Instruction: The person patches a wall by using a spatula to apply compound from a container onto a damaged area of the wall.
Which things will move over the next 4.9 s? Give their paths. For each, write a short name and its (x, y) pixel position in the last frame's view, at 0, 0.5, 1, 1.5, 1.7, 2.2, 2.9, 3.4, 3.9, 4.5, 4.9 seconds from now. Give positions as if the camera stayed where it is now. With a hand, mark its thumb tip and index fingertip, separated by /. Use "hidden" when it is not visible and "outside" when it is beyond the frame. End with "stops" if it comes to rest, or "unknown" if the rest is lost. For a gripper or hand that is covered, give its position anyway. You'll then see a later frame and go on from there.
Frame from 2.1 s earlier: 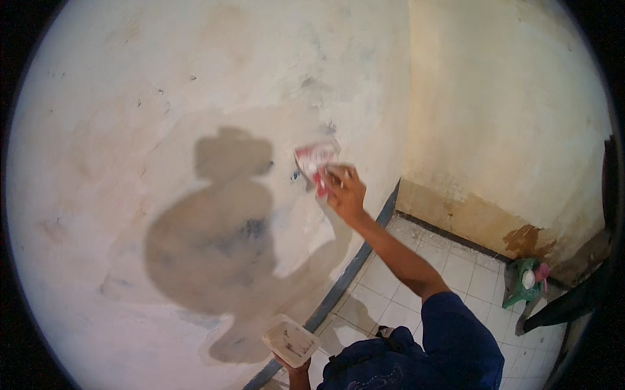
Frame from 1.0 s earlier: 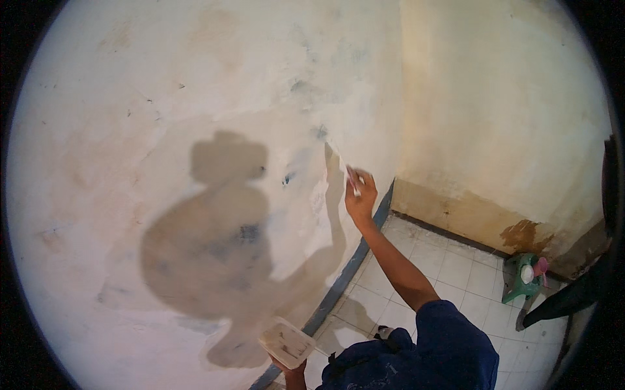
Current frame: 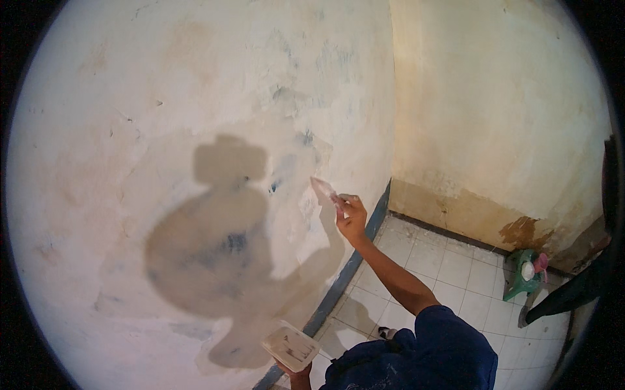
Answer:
red plastic putty spatula: (325, 193) (326, 198) (322, 206) (324, 206) (312, 154) (288, 161) (270, 155) (275, 173) (288, 223) (288, 230) (304, 188)
rectangular plastic compound container: hidden hidden (294, 339) (289, 346) (286, 352) (282, 350) stops
right hand: (340, 205)/(334, 194) (341, 208)/(336, 197) (336, 219)/(329, 208) (336, 214)/(330, 205) (329, 176)/(321, 160) (311, 187)/(293, 167) (294, 183)/(279, 165) (299, 197)/(282, 184) (305, 235)/(291, 231) (301, 239)/(288, 237) (313, 216)/(303, 199)

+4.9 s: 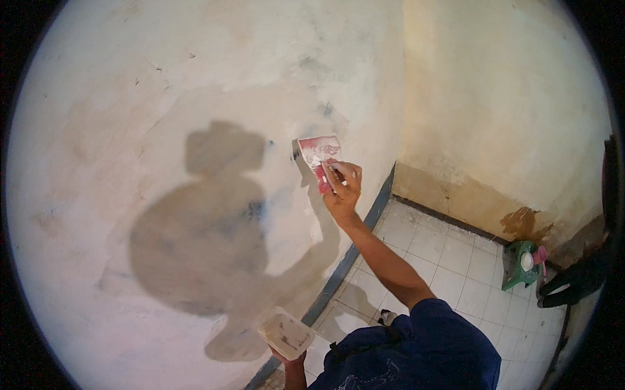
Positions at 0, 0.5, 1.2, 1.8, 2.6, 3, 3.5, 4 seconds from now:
red plastic putty spatula: (320, 156) (312, 193) (320, 171) (321, 164) (305, 199) (331, 150) (334, 167) (347, 136)
right hand: (328, 186)/(321, 167) (325, 214)/(316, 199) (327, 196)/(321, 179) (328, 190)/(323, 173) (315, 220)/(308, 206) (341, 167)/(339, 154) (344, 184)/(342, 174) (355, 153)/(353, 141)

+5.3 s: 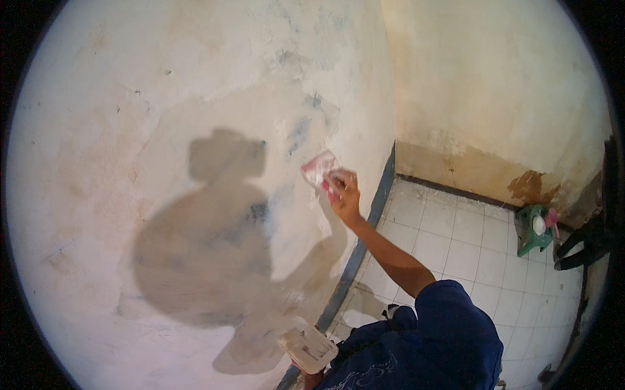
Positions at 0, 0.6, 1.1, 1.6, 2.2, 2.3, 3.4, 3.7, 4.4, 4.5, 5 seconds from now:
red plastic putty spatula: (322, 171) (319, 188) (333, 180) (340, 203) (326, 143) (326, 154) (337, 286) stops
right hand: (331, 189)/(329, 174) (330, 206)/(324, 192) (338, 199)/(339, 184) (351, 213)/(346, 208) (340, 161)/(337, 149) (348, 169)/(342, 158) (347, 291)/(350, 279) (344, 293)/(345, 281) (339, 294)/(338, 280) (341, 293)/(340, 278) (344, 290)/(337, 275)

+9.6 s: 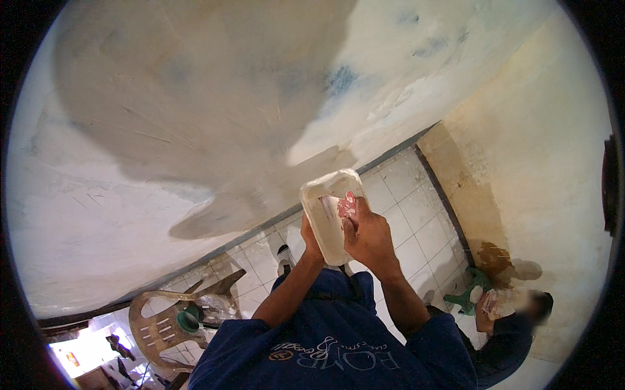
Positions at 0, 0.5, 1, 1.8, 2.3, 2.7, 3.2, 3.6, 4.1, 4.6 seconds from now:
red plastic putty spatula: (340, 208) (346, 202) (336, 206) (340, 202) (363, 198) (381, 194) (375, 201) (380, 202) (374, 196) (360, 195)
rectangular plastic compound container: (334, 216) (335, 216) (336, 214) (332, 212) (346, 208) (355, 202) (359, 204) (361, 208) (360, 211) (352, 212)
left hand: (307, 208)/(327, 195) (306, 207)/(328, 194) (306, 205)/(328, 193) (306, 205)/(328, 191) (318, 203)/(341, 191) (325, 195)/(354, 179) (332, 201)/(356, 182) (329, 203)/(358, 185) (326, 201)/(353, 186) (321, 202)/(348, 186)
right hand: (348, 221)/(354, 205) (348, 218)/(354, 201) (345, 218)/(350, 201) (350, 213)/(355, 193) (372, 208)/(375, 191) (382, 203)/(388, 182) (385, 206)/(387, 190) (391, 207)/(393, 189) (384, 205)/(387, 188) (369, 210)/(374, 193)

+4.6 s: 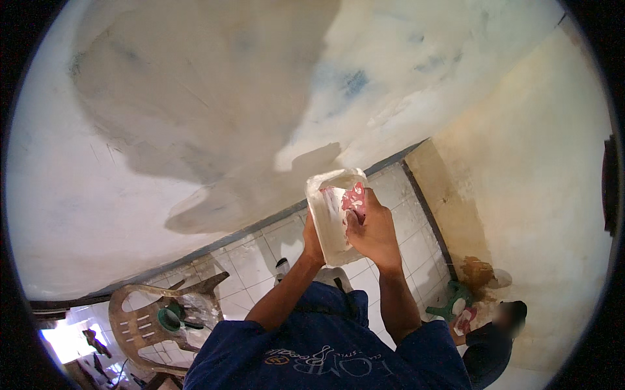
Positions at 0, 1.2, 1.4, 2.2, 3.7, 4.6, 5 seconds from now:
red plastic putty spatula: (346, 200) (362, 197) (359, 199) (363, 198) (354, 196) (349, 197) (346, 199)
rectangular plastic compound container: (338, 216) (348, 210) (351, 210) (347, 210) stops
right hand: (354, 215)/(359, 200) (367, 207)/(372, 190) (368, 208)/(371, 193) (369, 209)/(371, 192) (358, 211)/(356, 187) stops

